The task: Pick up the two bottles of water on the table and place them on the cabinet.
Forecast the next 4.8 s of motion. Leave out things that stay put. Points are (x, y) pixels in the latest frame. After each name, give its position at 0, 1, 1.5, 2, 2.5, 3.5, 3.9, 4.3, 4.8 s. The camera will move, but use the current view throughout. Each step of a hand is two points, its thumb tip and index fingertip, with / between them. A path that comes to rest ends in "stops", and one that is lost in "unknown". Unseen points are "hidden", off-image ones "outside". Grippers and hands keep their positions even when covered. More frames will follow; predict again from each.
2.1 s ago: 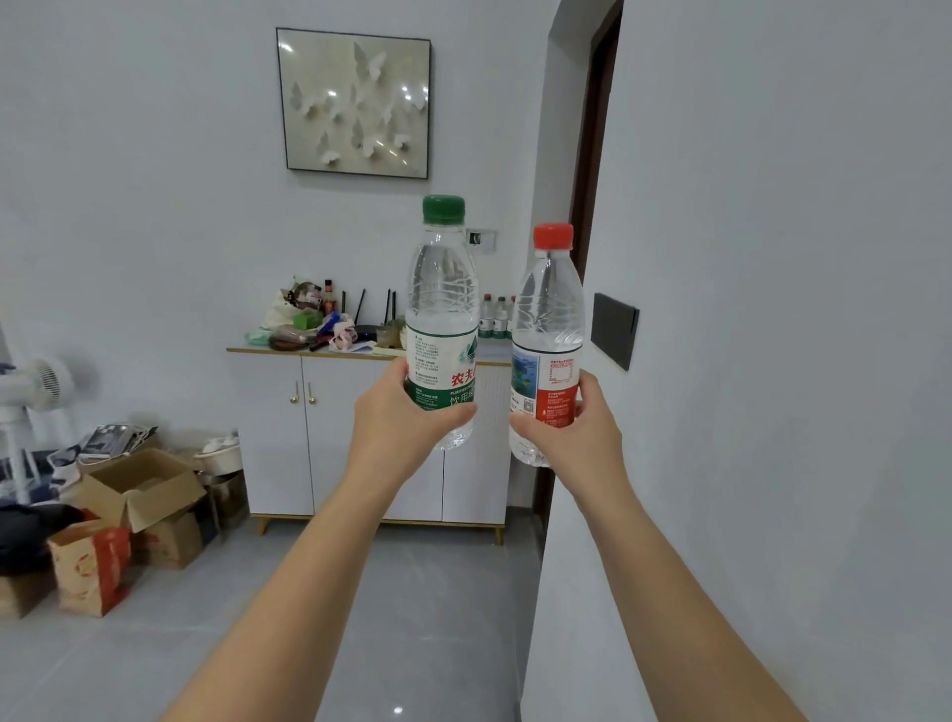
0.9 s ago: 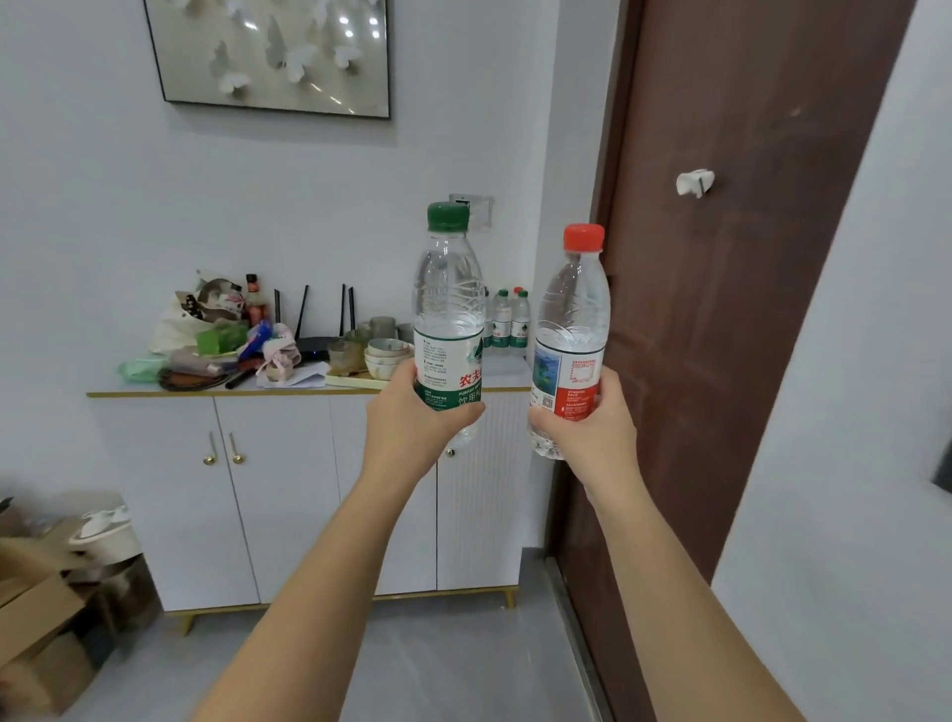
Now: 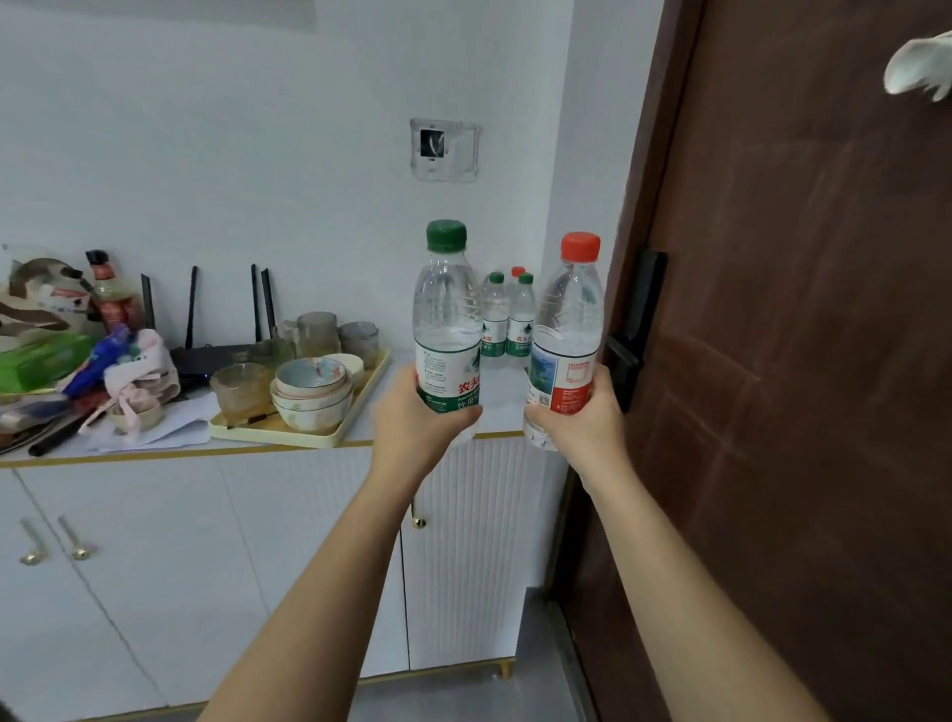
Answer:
green-capped water bottle: (448, 333) (484, 372) (493, 359) (496, 355) (490, 348) (490, 348) hidden hidden hidden
red-capped water bottle with blue picture label: (565, 342) (544, 392) (539, 375) (535, 371) (522, 359) (522, 359) hidden hidden hidden
left hand: (481, 409)/(446, 373) (494, 386)/(478, 371) (505, 372)/(489, 355) (507, 370)/(490, 353) (503, 389)/(472, 367) (471, 609)/(424, 598) outside outside unknown
right hand: (525, 408)/(564, 364) (506, 386)/(528, 368) (511, 370)/(530, 355) (511, 368)/(526, 351) (520, 392)/(537, 361) (476, 598)/(456, 553) outside outside outside

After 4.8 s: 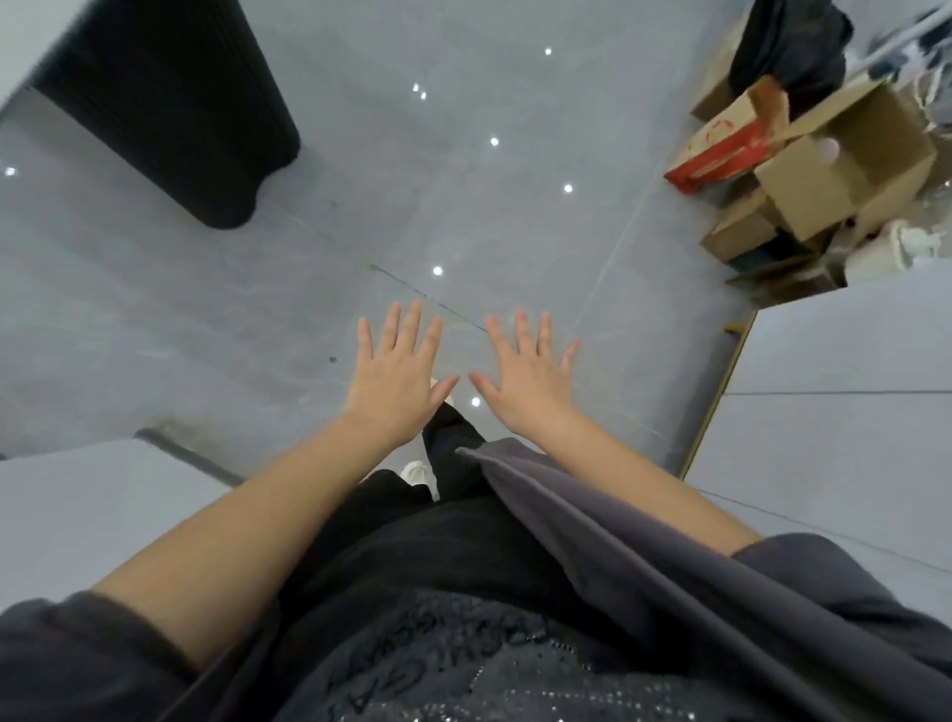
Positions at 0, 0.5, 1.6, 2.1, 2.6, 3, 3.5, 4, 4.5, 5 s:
left hand: (454, 371)/(432, 311) (309, 257)/(274, 208) outside outside outside outside outside outside outside unknown
right hand: (473, 367)/(495, 313) (337, 253)/(345, 192) outside outside outside outside outside outside outside unknown

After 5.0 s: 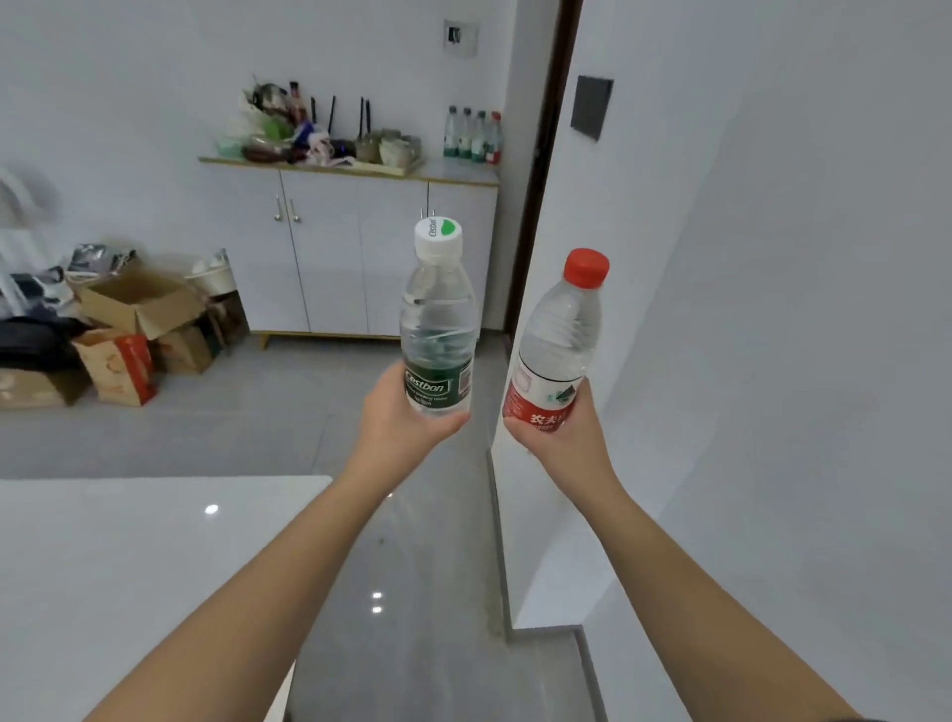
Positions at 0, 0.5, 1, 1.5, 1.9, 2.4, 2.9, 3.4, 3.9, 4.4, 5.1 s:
white-capped C'estbon water bottle: (439, 320) (421, 126) (434, 63) (440, 59) (450, 103) (417, 88) (420, 106) (431, 103) (435, 103) (439, 112) (445, 139)
red-capped water bottle with red and white label: (555, 345) (586, 117) (584, 62) (603, 74) (570, 97) (498, 87) (487, 95) (491, 92) (476, 92) (466, 101) (475, 119)
left hand: (470, 416)/(444, 378) (466, 220)/(420, 161) (483, 159)/(436, 92) (509, 143)/(452, 79) (499, 169)/(461, 121) (434, 133)/(406, 97) (434, 136)/(410, 112) (448, 125)/(428, 106) (444, 120)/(430, 104) (441, 122)/(432, 108) (456, 137)/(446, 127)
right hand: (502, 420)/(543, 372) (520, 217)/(568, 167) (517, 168)/(572, 113) (543, 165)/(590, 115) (521, 170)/(562, 131) (463, 141)/(499, 111) (457, 139)/(487, 115) (467, 127)/(490, 110) (457, 125)/(474, 107) (449, 127)/(467, 114) (461, 138)/(474, 129)

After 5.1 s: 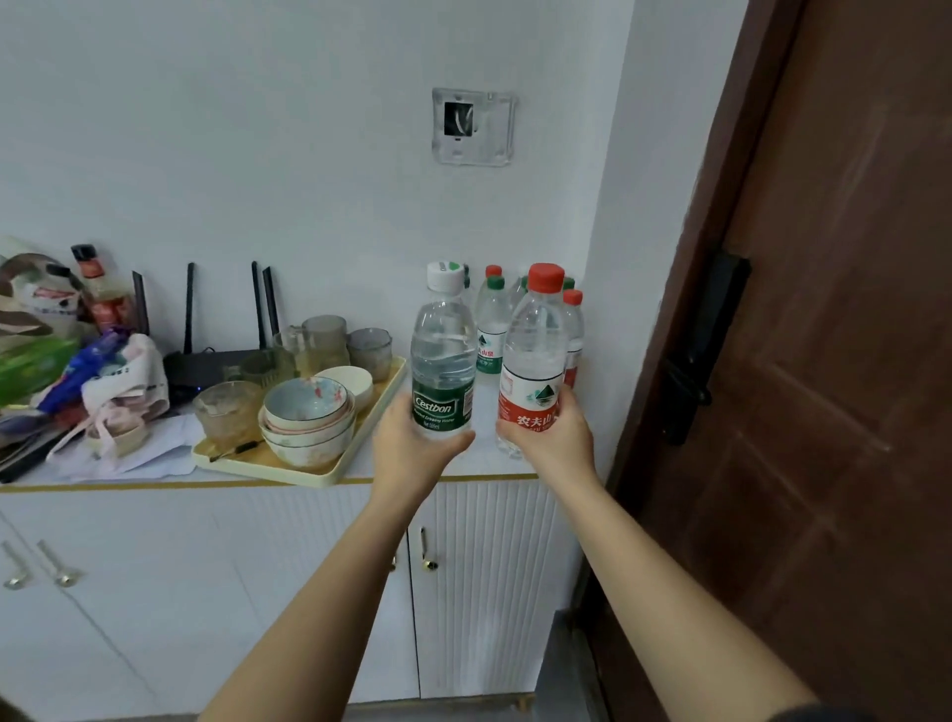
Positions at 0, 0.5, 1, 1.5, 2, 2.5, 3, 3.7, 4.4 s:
white-capped C'estbon water bottle: (443, 357) (452, 364) (457, 361) (461, 350) (459, 344) stops
red-capped water bottle with red and white label: (534, 362) (503, 367) (495, 356) (495, 342) stops
left hand: (476, 435)/(440, 399) (468, 417)/(444, 393) (472, 404)/(451, 380) (473, 396)/(456, 368) (479, 385)/(444, 354) (498, 374)/(453, 335) (451, 340)/(437, 340) (439, 315)/(471, 329) (462, 344)/(454, 338)
right hand: (494, 425)/(531, 385) (475, 410)/(505, 391) (473, 397)/(505, 376) (485, 393)/(507, 384) (496, 382)/(520, 376) (512, 382)/(579, 361) (536, 371)/(571, 347) (530, 377)/(563, 349) (526, 377)/(563, 351)

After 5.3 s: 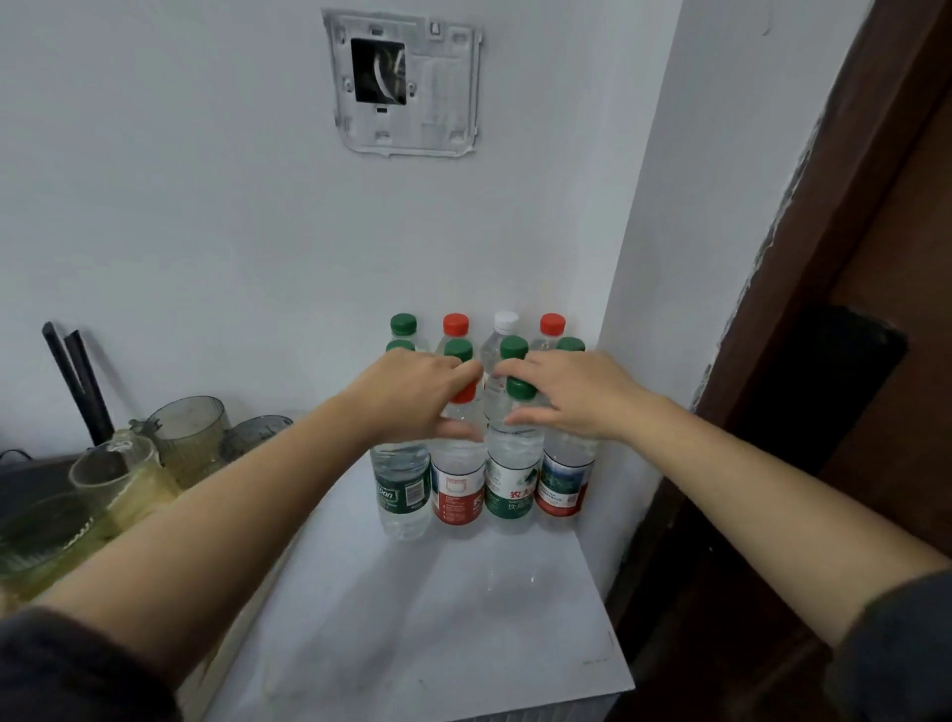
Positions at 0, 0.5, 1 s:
left hand: (486, 432)/(460, 379) (462, 434)/(432, 373) (418, 447)/(419, 390)
right hand: (502, 411)/(491, 363) (524, 403)/(524, 369) (557, 421)/(553, 396)

